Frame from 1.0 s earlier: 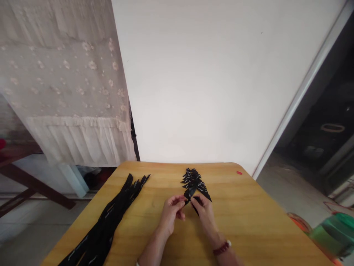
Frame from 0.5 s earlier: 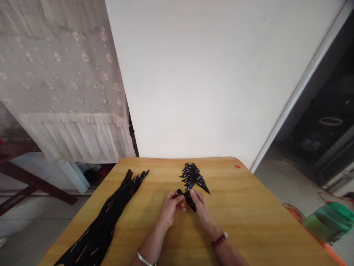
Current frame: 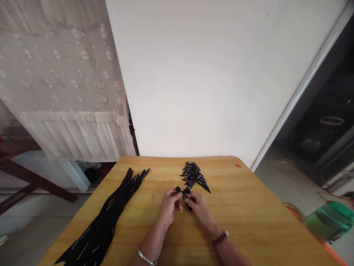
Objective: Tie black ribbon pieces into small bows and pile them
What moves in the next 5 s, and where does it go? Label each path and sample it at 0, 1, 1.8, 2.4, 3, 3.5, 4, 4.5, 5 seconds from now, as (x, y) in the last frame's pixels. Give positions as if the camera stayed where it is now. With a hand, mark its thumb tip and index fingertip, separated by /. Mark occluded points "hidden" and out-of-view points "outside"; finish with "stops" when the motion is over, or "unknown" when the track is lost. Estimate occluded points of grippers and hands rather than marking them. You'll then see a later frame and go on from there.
black ribbon piece: (185, 194) (186, 198) (187, 199) (193, 194) (193, 193) (188, 196) (191, 203) (192, 208) (194, 208)
left hand: (183, 192)/(181, 194) (186, 194)/(185, 194) (183, 190)/(183, 194) (188, 196)/(187, 200) (183, 192)/(182, 190) (186, 195)/(182, 194) (191, 201)/(190, 203) (192, 203)/(192, 206) (193, 203)/(191, 207)
right hand: (184, 198)/(186, 202) (188, 193)/(190, 199) (190, 191)/(189, 198) (194, 189)/(195, 194) (195, 188)/(194, 191) (188, 195)/(189, 197) (192, 189)/(191, 197) (189, 195)/(192, 202) (191, 193)/(193, 200)

